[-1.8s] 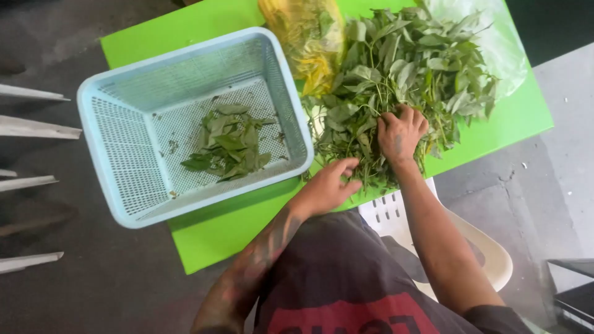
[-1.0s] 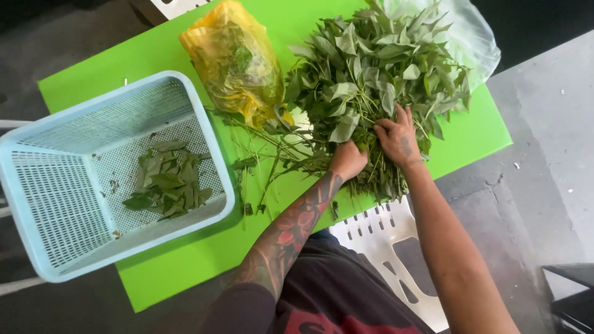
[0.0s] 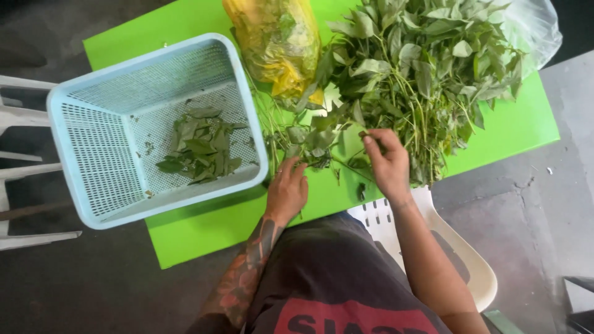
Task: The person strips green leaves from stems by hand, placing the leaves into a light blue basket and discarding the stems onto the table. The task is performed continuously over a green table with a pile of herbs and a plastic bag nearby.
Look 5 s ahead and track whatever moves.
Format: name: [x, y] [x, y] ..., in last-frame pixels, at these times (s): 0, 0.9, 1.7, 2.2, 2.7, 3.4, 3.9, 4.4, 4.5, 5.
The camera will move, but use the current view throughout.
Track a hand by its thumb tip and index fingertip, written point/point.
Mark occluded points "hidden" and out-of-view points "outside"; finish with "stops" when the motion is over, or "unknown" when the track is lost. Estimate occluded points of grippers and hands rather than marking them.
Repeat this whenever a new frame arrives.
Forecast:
thin leafy stem: [327, 144] [262, 160] [250, 153] [234, 150] [281, 139] hidden hidden hidden hidden hidden
left hand: [303, 177]/[305, 165] [229, 170]/[240, 177] [191, 161]/[194, 139] [222, 158]/[226, 157] [174, 131]/[180, 132] [184, 149]/[184, 149] [171, 149]/[173, 149] [171, 152]/[177, 152] [174, 155]/[180, 155] [222, 166]/[222, 169]
right hand: [366, 140]/[363, 135] [266, 166]/[264, 163] [253, 135]/[244, 137] [233, 149]/[228, 147] [273, 134]/[278, 128] [288, 106]/[302, 108] [302, 99]/[303, 98] [279, 101]/[283, 99] [247, 111]/[253, 104] [295, 158]/[305, 160]

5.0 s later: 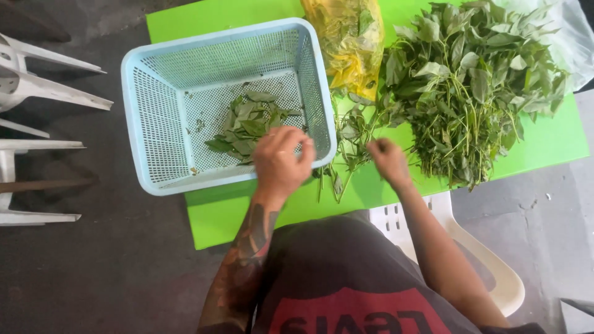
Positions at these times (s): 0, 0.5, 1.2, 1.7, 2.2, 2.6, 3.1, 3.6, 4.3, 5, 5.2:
handful of leafy sprigs: hidden [370, 134] [367, 127] [386, 127] [401, 125] [401, 126] [425, 128] hidden hidden hidden hidden
small leafy sprig: hidden hidden hidden hidden hidden hidden hidden hidden [363, 119] [376, 122] [376, 126]
left hand: [309, 141]/[308, 145] [339, 137]/[344, 123] [324, 142]/[327, 129] [358, 123]/[368, 110] [362, 120]/[375, 128] [367, 130]/[369, 139] [315, 95]/[318, 100] [253, 120]/[255, 109] [290, 135]/[295, 128] [366, 132]/[379, 105] [360, 128]/[380, 107]
right hand: [362, 146]/[367, 150] [373, 160]/[377, 156] [374, 132]/[372, 126] [390, 133]/[385, 126] [406, 131]/[400, 124] [379, 125]/[380, 116] [405, 120]/[401, 117] [360, 137]/[363, 133] [362, 128]/[366, 127] [377, 115]/[376, 117] [378, 115]/[376, 118]

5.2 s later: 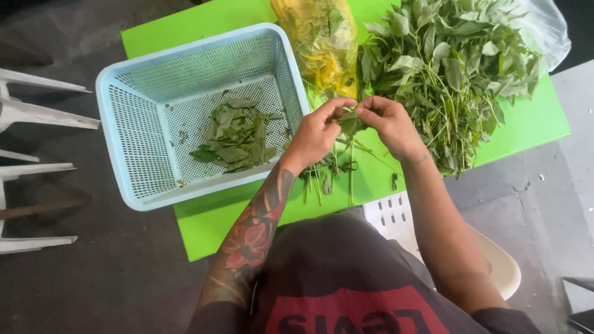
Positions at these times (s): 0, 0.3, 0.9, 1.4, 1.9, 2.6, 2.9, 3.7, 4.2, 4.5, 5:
small leafy sprig: [351, 122] [351, 128] [336, 170] hidden hidden hidden hidden hidden hidden hidden hidden
branched leafy stem: hidden hidden hidden hidden [345, 117] [356, 139] [358, 134] [365, 124] [365, 125] [372, 130] [357, 143]
left hand: [335, 127]/[353, 104] [340, 110]/[349, 109] [332, 161]/[329, 164] [246, 124]/[245, 110] [258, 154]/[258, 141] [293, 140]/[297, 130] [321, 109]/[329, 98] [357, 99]/[377, 68] [361, 98]/[376, 99] [348, 96]/[346, 108] [265, 96]/[264, 90]
right hand: [352, 112]/[351, 115] [350, 114]/[349, 117] [338, 167]/[330, 159] [341, 161]/[334, 143] [330, 135]/[334, 134] [363, 125]/[366, 123] [361, 123]/[363, 123] [366, 126]/[361, 122] [366, 125]/[362, 123] [371, 124]/[365, 124] [370, 107]/[366, 100]

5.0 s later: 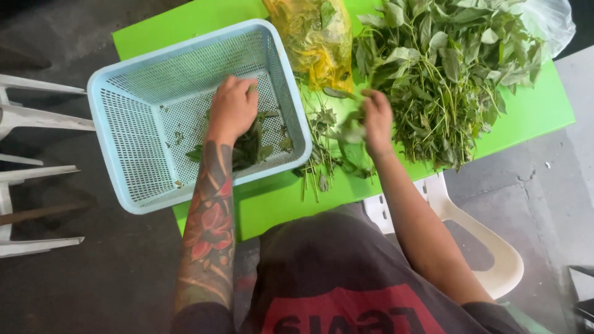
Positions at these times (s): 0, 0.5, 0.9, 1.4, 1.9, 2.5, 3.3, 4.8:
branched leafy stem: [355, 137] [325, 147] hidden hidden hidden hidden hidden hidden
long leafy stem: hidden hidden [462, 91] [475, 61] [431, 61] [381, 93] [372, 99] [376, 106]
left hand: [257, 93]/[257, 87] [239, 157]/[235, 138] [243, 175]/[244, 160] [246, 165]/[247, 153] [249, 167]/[250, 154] [252, 169]/[255, 157] [346, 107]/[365, 88] [371, 128]/[376, 113]
right hand: [367, 100]/[362, 93] [315, 147]/[321, 127] [439, 105]/[455, 100] [489, 84]/[495, 76] [443, 92]/[437, 95] [395, 119]/[389, 116] [389, 119]/[381, 115] [384, 111]/[374, 113]

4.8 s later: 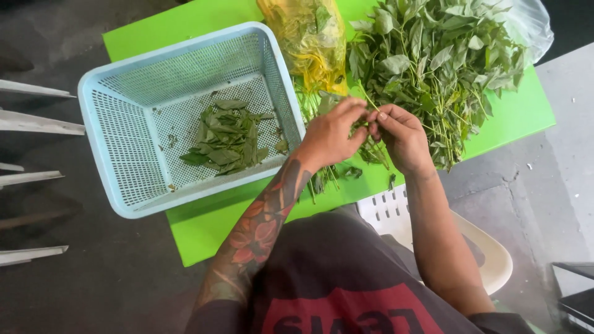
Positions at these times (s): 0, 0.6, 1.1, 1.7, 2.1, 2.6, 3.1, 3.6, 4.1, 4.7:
long leafy stem: [371, 109] [372, 119] [358, 124] [386, 129] [383, 136] [374, 136] [388, 130] [402, 120] [428, 107] [434, 109]
left hand: [367, 131]/[371, 116] [352, 111]/[357, 117] [347, 102]/[353, 106] [361, 120]/[379, 115] [361, 134]/[360, 135] [299, 68]/[304, 86] [356, 121]/[352, 126] [340, 123]/[335, 121] [350, 107]/[344, 109] [345, 100]/[345, 102]
right hand: [379, 114]/[369, 117] [378, 123]/[372, 123] [350, 134]/[360, 130] [377, 149]/[379, 142] [377, 147]/[377, 139] [392, 138]/[391, 139] [401, 134]/[402, 134] [426, 126]/[428, 123] [453, 114]/[462, 116] [460, 114]/[468, 115]

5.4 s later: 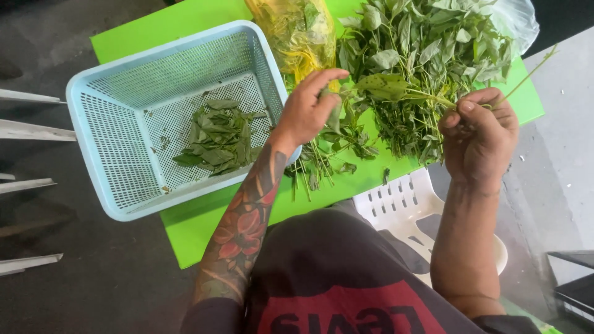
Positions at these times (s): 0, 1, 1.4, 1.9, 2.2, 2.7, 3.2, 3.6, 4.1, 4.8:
short leafy sprig: hidden [345, 133] [339, 131] [351, 119] [354, 105] [339, 121] [332, 121] hidden hidden hidden
small leafy sprig: hidden hidden hidden hidden hidden hidden hidden [361, 138] [360, 127] [350, 114]
left hand: [337, 93]/[347, 75] [234, 88]/[240, 80] [217, 135]/[215, 125] [215, 141]/[218, 128] [296, 125]/[307, 109] [329, 119]/[333, 118] [322, 116]/[324, 122] [236, 97]/[235, 94] [222, 129]/[221, 130] [331, 130]/[333, 128]
right hand: [461, 102]/[468, 105] [454, 99]/[463, 103] [325, 155]/[323, 130] [354, 129]/[355, 127] [359, 121]/[361, 117] [346, 128]/[345, 119] [340, 125]/[334, 131] [392, 90]/[382, 94] [354, 135]/[360, 130] [353, 113]/[354, 108]

